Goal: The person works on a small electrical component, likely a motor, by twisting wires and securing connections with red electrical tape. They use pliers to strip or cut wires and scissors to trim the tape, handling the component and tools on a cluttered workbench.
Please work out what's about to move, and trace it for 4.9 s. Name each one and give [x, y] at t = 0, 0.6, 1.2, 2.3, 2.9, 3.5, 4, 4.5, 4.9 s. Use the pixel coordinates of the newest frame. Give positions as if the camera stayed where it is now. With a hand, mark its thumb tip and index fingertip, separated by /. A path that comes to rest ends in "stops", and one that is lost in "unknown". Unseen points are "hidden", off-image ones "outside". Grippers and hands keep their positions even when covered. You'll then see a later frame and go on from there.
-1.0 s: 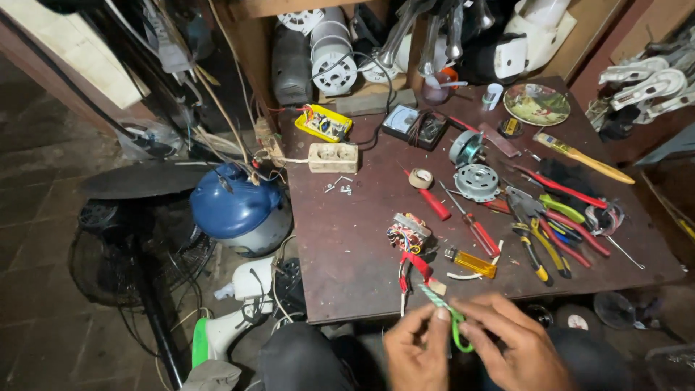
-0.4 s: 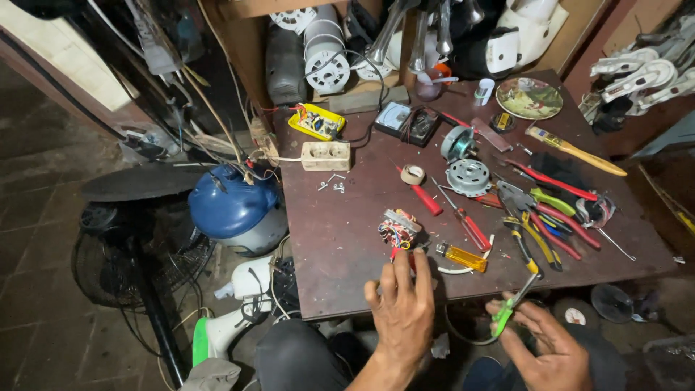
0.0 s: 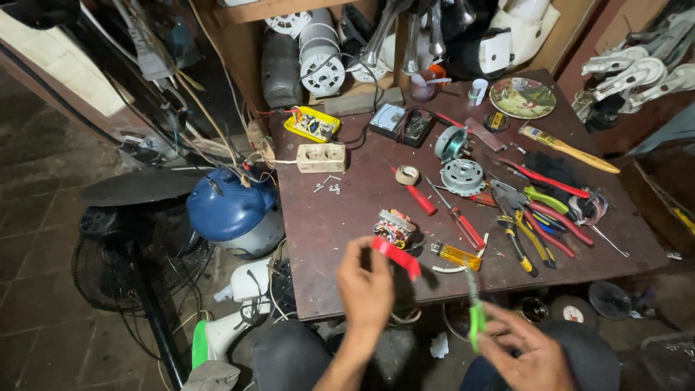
green-handled scissors: [476, 312] [396, 295] [390, 290] [493, 229] stops
red tape strip with tan backing: [396, 256] [356, 235] [353, 240] [362, 240] [362, 239] [361, 239] [361, 237] [364, 238] [367, 239]
left hand: [379, 245]/[381, 242] [365, 235]/[373, 249] [353, 236]/[357, 253] [386, 248]/[389, 254] [392, 243]/[397, 254] [383, 232]/[397, 256] [393, 242]/[402, 257] [376, 239]/[385, 244] [367, 255]/[358, 240]
right hand: [479, 341]/[485, 304] [409, 307]/[382, 299] [391, 309]/[379, 293] [511, 257]/[517, 238] [519, 267]/[528, 249] [523, 273]/[530, 255] [510, 273]/[517, 256] [480, 251]/[484, 232] [404, 188]/[407, 179]

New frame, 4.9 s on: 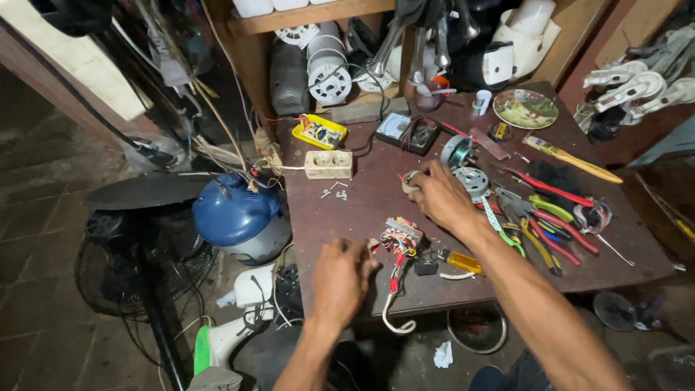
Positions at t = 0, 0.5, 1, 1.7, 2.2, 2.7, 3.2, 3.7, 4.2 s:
small tan tape roll: [412, 182] [446, 370] hidden hidden hidden hidden hidden hidden hidden
amber plastic lighter: [460, 262] [460, 262] [460, 262] [460, 262] [452, 260] [481, 261] [429, 288] [415, 268] [414, 266]
right hand: [411, 196]/[413, 187] [459, 388]/[450, 365] [423, 365]/[419, 344] [468, 343]/[461, 330] [463, 283]/[457, 253] [467, 272]/[472, 247] [428, 281]/[419, 256] [405, 270]/[410, 257] [401, 268]/[407, 252]

